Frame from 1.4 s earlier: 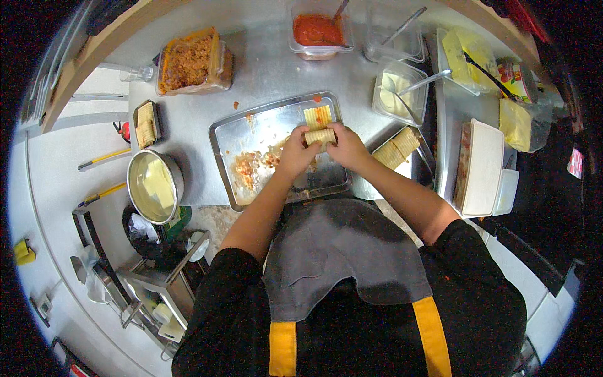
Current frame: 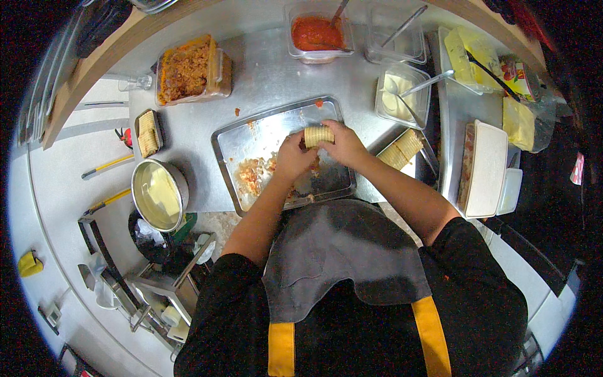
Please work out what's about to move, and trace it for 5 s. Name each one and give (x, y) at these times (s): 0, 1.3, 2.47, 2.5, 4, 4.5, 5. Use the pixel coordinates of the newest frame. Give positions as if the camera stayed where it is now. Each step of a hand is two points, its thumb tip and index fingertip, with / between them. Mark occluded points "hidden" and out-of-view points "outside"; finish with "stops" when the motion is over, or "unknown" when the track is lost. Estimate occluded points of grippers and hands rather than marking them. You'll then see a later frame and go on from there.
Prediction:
rolled lasagna pasta: (318, 136) (324, 139) (398, 176) (398, 175) hidden hidden hidden
left hand: (316, 150)/(310, 135) (316, 137)/(308, 136) (296, 182)/(295, 177) (292, 186)/(292, 181) (250, 344)/(249, 340) (226, 348)/(224, 344) (213, 345)/(213, 342)
right hand: (321, 143)/(324, 119) (319, 137)/(319, 136) (399, 173)/(399, 175) (399, 174)/(398, 176) (199, 254)/(200, 252) (165, 287)/(164, 285) (153, 297)/(151, 295)

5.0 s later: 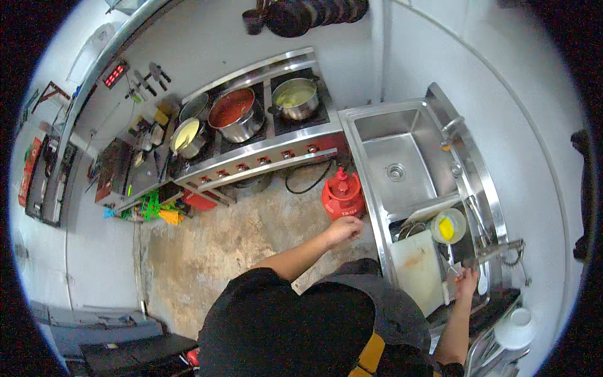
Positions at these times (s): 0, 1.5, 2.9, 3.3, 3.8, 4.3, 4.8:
left hand: (361, 226)/(362, 229) (366, 220)/(365, 220) (480, 222)/(478, 227) (455, 213)/(454, 211) (409, 273)/(419, 270) outside outside
right hand: (467, 269)/(471, 264) (463, 251)/(473, 248) (431, 294)/(434, 291) (420, 312)/(424, 309) (296, 376)/outside (274, 345)/(273, 344) outside

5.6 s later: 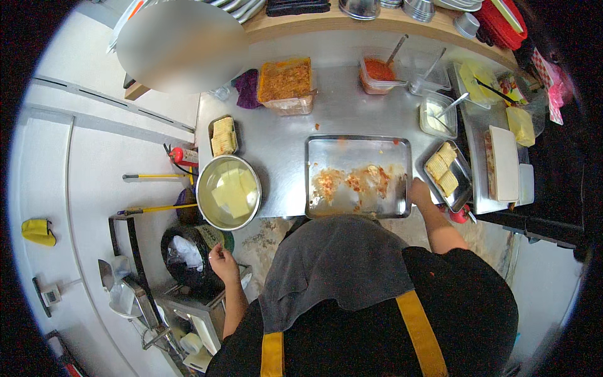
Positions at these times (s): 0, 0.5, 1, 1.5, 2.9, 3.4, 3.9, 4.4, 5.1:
large metal tray: (358, 176) (358, 177) (351, 160) (335, 165) (340, 162) stops
ridged lasagna sheet: hidden hidden (246, 188) (254, 179) (212, 192) (194, 183) (217, 169) (328, 137) (345, 153)
left hand: (223, 250)/(219, 245) (221, 219)/(225, 220) (238, 223)/(241, 230) (251, 194)/(241, 181) (188, 186)/(187, 183) (169, 177)/(166, 173) (194, 154)/(202, 153) (296, 110)/(302, 110) (308, 154)/(303, 153)
right hand: (410, 187)/(413, 186) (393, 219)/(389, 221) (354, 207)/(352, 208) (351, 214)/(355, 218) (363, 198)/(365, 196) (342, 194)/(344, 191) (304, 177)/(302, 185) (375, 143)/(352, 145) (379, 151)/(383, 149)

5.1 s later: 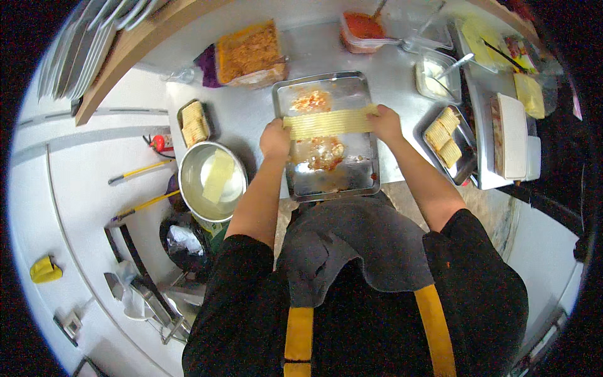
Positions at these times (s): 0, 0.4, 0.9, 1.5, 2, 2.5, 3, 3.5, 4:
ridged lasagna sheet: (219, 175) (219, 175) (210, 186) (217, 184) (205, 184) (218, 189) (224, 189) (236, 161) (336, 157)
left hand: (288, 127)/(282, 126) (231, 150)/(224, 145) (238, 152)/(227, 151) (211, 164)/(221, 161) (208, 170)/(216, 160) (217, 165)/(225, 154) (209, 165)/(216, 155) (207, 146)/(215, 128) (294, 155)/(291, 153)
right hand: (369, 116)/(374, 113) (375, 116)/(383, 110) (403, 143)/(412, 132) (316, 154)/(316, 143) (225, 167)/(230, 160) (238, 179)/(243, 176) (271, 177)/(273, 175) (295, 144)/(290, 139) (370, 152)/(372, 151)

